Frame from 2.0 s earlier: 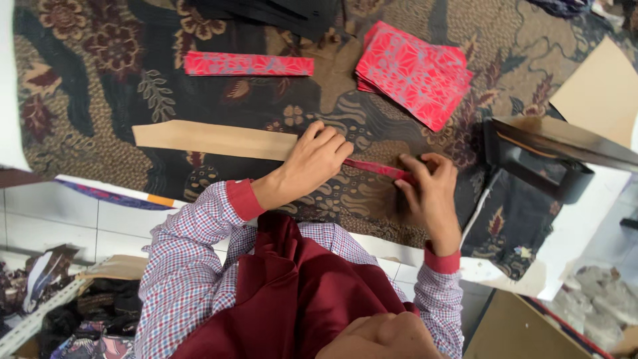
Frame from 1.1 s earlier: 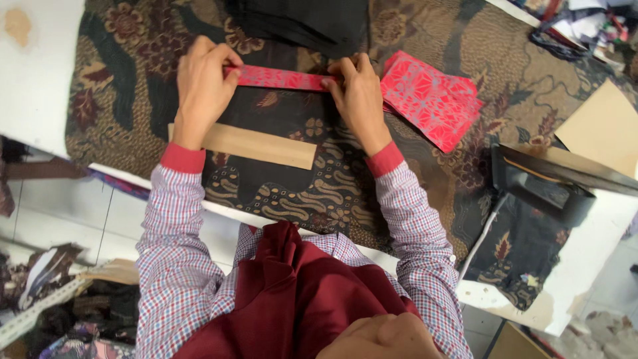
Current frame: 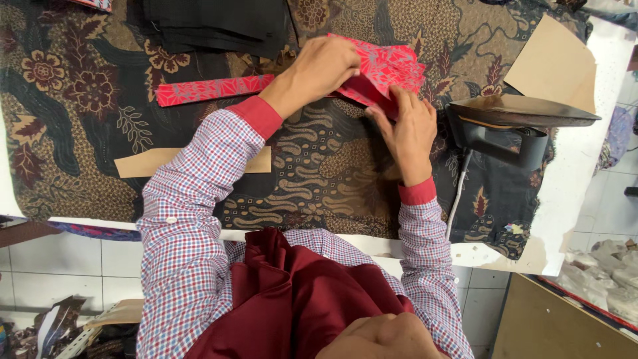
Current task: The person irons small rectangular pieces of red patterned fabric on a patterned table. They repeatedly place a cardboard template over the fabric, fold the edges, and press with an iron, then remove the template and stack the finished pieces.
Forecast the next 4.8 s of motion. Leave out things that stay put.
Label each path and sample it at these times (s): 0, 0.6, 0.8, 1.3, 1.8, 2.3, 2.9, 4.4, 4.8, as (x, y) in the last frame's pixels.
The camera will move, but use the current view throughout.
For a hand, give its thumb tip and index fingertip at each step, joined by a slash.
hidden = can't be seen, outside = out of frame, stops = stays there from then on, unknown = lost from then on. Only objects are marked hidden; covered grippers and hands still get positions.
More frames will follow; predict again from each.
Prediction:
long tan cardboard template: (184, 162) (184, 162) (194, 169) (309, 185) (322, 172) (324, 175) stops
red patterned fabric piece: (374, 82) (339, 166) (342, 169) (341, 169) (341, 169) (341, 169) (342, 171) stops
left hand: (360, 72)/(357, 68) (244, 167)/(242, 135) (231, 170)/(223, 143) (320, 190)/(324, 179) (281, 165)/(277, 158) (281, 168)/(277, 162) (324, 201)/(330, 186) (334, 182)/(356, 157) (343, 187)/(357, 162)
right hand: (369, 105)/(391, 82) (369, 187)/(364, 174) (363, 192)/(364, 178) (368, 192)/(369, 189) (384, 180)/(403, 168) (383, 179)/(405, 168) (382, 180)/(402, 171) (376, 187)/(378, 155) (374, 190)/(376, 173)

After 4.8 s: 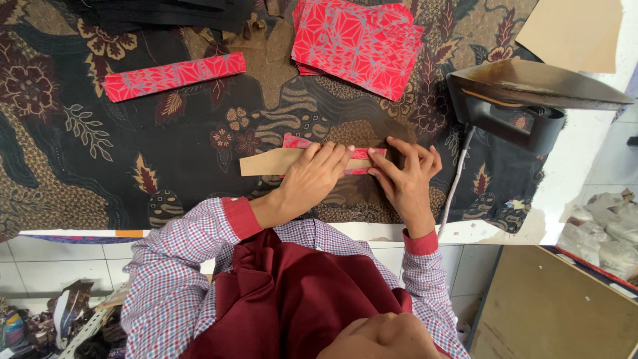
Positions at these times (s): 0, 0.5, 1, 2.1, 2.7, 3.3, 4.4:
black and steel clothes iron: (523, 100) (523, 100) (433, 159) (380, 178) (339, 160) (389, 175) (422, 157)
long tan cardboard template: (312, 162) (312, 162) (310, 162) (308, 168) (291, 166) (299, 166) (305, 160)
red patterned fabric piece: (335, 159) (335, 159) (335, 158) (326, 164) (299, 164) (326, 158) (326, 158)
left hand: (335, 170)/(349, 142) (335, 167)/(346, 148) (334, 166)/(347, 146) (303, 183)/(309, 152) (283, 171)/(289, 162) (289, 178)/(282, 173) (265, 169)/(264, 146)
right hand: (370, 171)/(371, 153) (438, 148)/(479, 143) (445, 181)/(453, 170) (390, 193)/(405, 186) (344, 172)/(364, 156) (403, 197)/(414, 178) (441, 166)/(447, 158)

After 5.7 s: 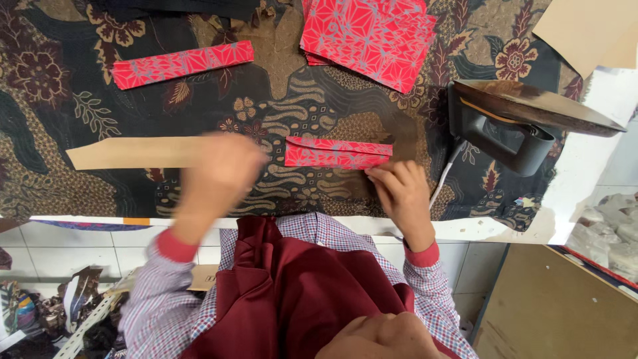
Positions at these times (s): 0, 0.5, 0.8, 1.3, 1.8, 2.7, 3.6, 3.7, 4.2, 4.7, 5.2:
black and steel clothes iron: (520, 122) (520, 122) (520, 122) (520, 122) (520, 122) (411, 165) (408, 162) (408, 162) (371, 158) (327, 149) (377, 160)
red patterned fabric piece: (338, 154) (337, 156) (338, 152) (337, 152) (335, 153) (326, 151) (303, 152) (303, 151) (300, 152) (265, 142) (309, 151)
left hand: (252, 166)/(254, 159) (323, 170)/(325, 161) (322, 160)/(322, 152) (317, 153)/(321, 146) (337, 166)/(354, 149) (315, 153)/(320, 138) (285, 151)/(278, 151) (285, 153)/(277, 152) (283, 152)/(274, 154) (259, 147)/(264, 134) (281, 158)/(292, 149)
right hand: (373, 180)/(371, 171) (361, 177)/(372, 154) (376, 164)/(379, 156) (379, 156)/(389, 159) (410, 151)/(434, 153) (393, 179)/(421, 168) (396, 179)/(426, 173) (396, 178)/(426, 173) (362, 180)/(386, 167) (321, 171)/(338, 155) (360, 175)/(387, 167)

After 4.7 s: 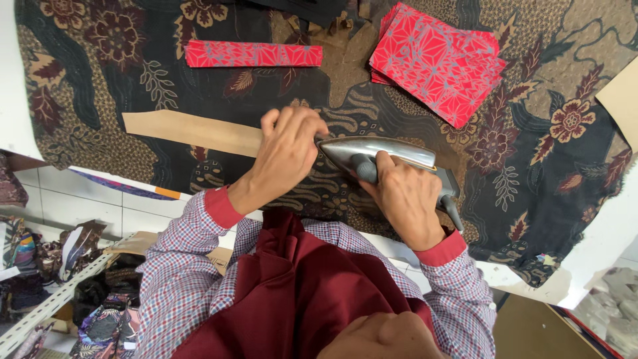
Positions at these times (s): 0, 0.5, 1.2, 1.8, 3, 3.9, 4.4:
black and steel clothes iron: (381, 162) (426, 184) (606, 196) (602, 189) stops
red patterned fabric piece: (321, 141) (356, 158) (376, 162) (360, 157) (254, 58) stops
red patterned fabric piece: (435, 70) (435, 70) (435, 70) (435, 70) (438, 61) (443, 93) (386, 160)
left hand: (311, 144)/(321, 132) (326, 158)/(339, 153) (340, 155)/(346, 140) (327, 151)/(327, 145) (396, 77)/(410, 62) (399, 100)/(402, 93) (253, 150)/(253, 131)
right hand: (362, 180)/(384, 169) (399, 193)/(428, 192) (617, 207)/(607, 194) (407, 172)/(411, 162) (434, 102)/(469, 77) (466, 140)/(472, 125) (418, 195)/(413, 180)

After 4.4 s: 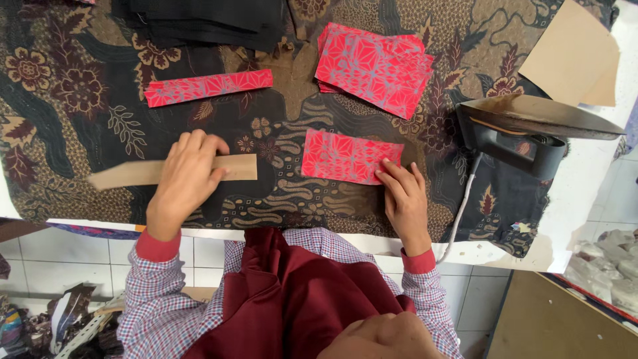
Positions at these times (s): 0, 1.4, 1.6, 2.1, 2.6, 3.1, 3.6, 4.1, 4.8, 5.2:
black and steel clothes iron: (528, 130) (528, 130) (528, 130) (528, 130) (528, 130) (528, 130) (528, 130) (528, 130) (516, 129) (391, 185)
long tan cardboard template: (174, 171) (333, 163) (334, 164) (336, 164) (334, 165) (333, 162) (335, 160) (334, 166) (333, 167) (326, 166)
left hand: (225, 169)/(223, 151) (292, 159)/(287, 152) (291, 163)/(289, 151) (337, 187)/(341, 180) (332, 181)/(331, 172) (330, 174)/(325, 162) (335, 162)/(364, 132) (361, 186)/(371, 150) (351, 175)/(366, 154) (354, 174)/(365, 154)
right hand: (388, 184)/(378, 170) (393, 167)/(418, 155) (392, 168)/(416, 155) (386, 176)/(384, 166) (379, 183)/(384, 178) (382, 179)/(387, 175) (382, 176)/(395, 147) (384, 177)/(386, 158) (501, 152)/(517, 148) (406, 203)/(420, 194)

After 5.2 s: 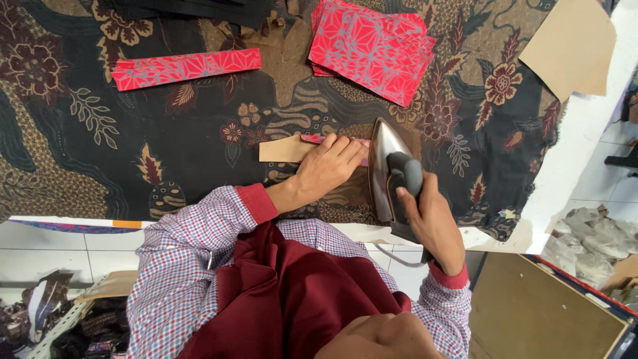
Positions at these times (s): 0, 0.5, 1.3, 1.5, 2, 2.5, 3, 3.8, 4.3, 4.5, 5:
black and steel clothes iron: (397, 175) (380, 155) (394, 181) (386, 182) (341, 169) (518, 127) stops
long tan cardboard template: (324, 151) (327, 153) (323, 153) (324, 152) (315, 145) (324, 147) (326, 148) (183, 143) stops
red patterned fabric piece: (351, 151) (334, 153) (341, 151) (342, 151) (345, 147) stops
left hand: (352, 159)/(366, 138) (310, 168)/(313, 147) (307, 164)/(301, 153) (307, 162)/(300, 153) (274, 148)/(278, 130) (280, 150)/(284, 132) (273, 140)/(280, 133) (327, 173)/(333, 166) (331, 163)/(335, 153) (333, 150)/(336, 144) (325, 145)/(334, 136)
right hand: (407, 190)/(421, 181) (382, 167)/(407, 158) (399, 196)/(417, 181) (386, 196)/(401, 181) (336, 188)/(356, 174) (530, 153)/(517, 144) (390, 162)/(396, 159) (379, 172)/(378, 161) (375, 165)/(378, 151) (384, 155)/(387, 150) (383, 149)/(394, 152)

